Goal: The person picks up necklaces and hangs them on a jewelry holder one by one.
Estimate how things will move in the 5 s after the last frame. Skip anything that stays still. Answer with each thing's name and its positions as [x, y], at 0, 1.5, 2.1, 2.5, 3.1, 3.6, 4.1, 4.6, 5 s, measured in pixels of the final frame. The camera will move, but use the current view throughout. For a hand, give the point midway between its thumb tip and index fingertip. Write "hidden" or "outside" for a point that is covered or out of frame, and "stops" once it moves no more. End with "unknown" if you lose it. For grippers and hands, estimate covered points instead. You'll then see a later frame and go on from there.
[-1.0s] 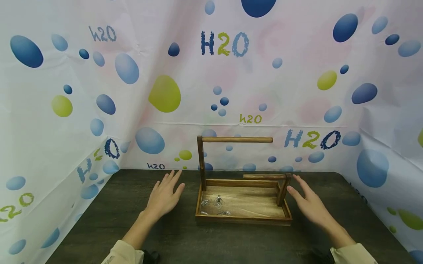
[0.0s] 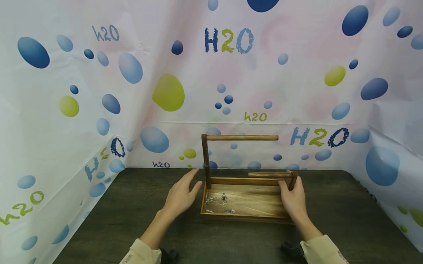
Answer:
left hand: [200, 175] [221, 181] [224, 184] [226, 186] [229, 191] [230, 195] [227, 197] stops

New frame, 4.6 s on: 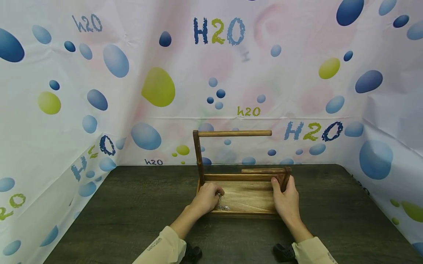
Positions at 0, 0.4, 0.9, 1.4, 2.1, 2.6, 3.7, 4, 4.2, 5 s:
silver chain necklace with ring pendant: [219, 196] [220, 196] [219, 195] [219, 193] [220, 193] [221, 196] [224, 189] [224, 189] [224, 189] [222, 186]
left hand: [221, 196] [222, 196] [222, 196] [222, 193] [224, 190] [226, 188] [229, 176] [230, 174] [229, 172] [229, 165]

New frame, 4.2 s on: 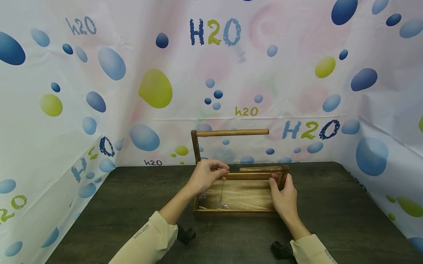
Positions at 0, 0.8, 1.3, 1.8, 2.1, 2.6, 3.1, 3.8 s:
silver chain necklace with ring pendant: [221, 188] [220, 185] [221, 182] [223, 179] [221, 176] [221, 171] [221, 165] [223, 160]
left hand: [227, 171] [227, 164] [225, 159] [225, 155] [225, 152] [225, 145] [224, 139] [225, 134]

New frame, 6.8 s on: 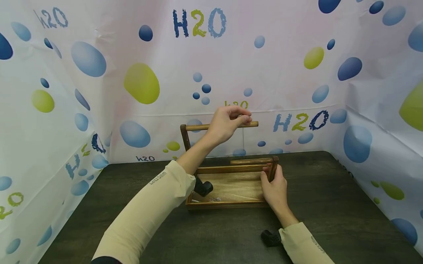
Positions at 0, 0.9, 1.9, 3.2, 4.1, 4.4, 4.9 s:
silver chain necklace with ring pendant: [243, 143] [256, 143] [258, 141] [252, 142] [255, 142] [251, 142] [240, 143]
left hand: [250, 117] [264, 119] [269, 117] [263, 116] [267, 116] [261, 117] [249, 116]

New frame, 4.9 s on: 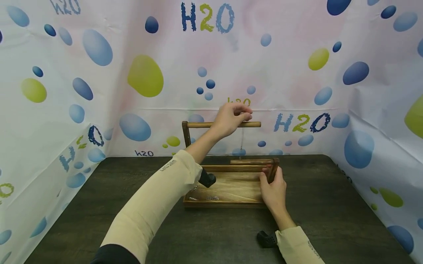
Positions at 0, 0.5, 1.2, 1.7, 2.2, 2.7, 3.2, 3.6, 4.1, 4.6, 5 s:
silver chain necklace with ring pendant: [242, 140] [230, 139] [215, 141] [206, 142] [205, 143] [204, 145] [203, 145] [203, 146] [210, 148] stops
left hand: [252, 114] [237, 113] [220, 115] [212, 115] [210, 118] [208, 119] [208, 121] [209, 122] [210, 124] [210, 125] [214, 135]

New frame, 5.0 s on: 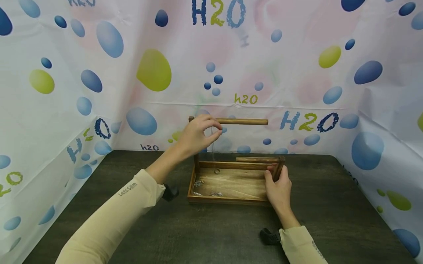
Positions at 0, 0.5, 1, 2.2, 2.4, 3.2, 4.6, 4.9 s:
left hand: [221, 132] [225, 155] [225, 174] [220, 195] [219, 196] [219, 196] [219, 194] [219, 190]

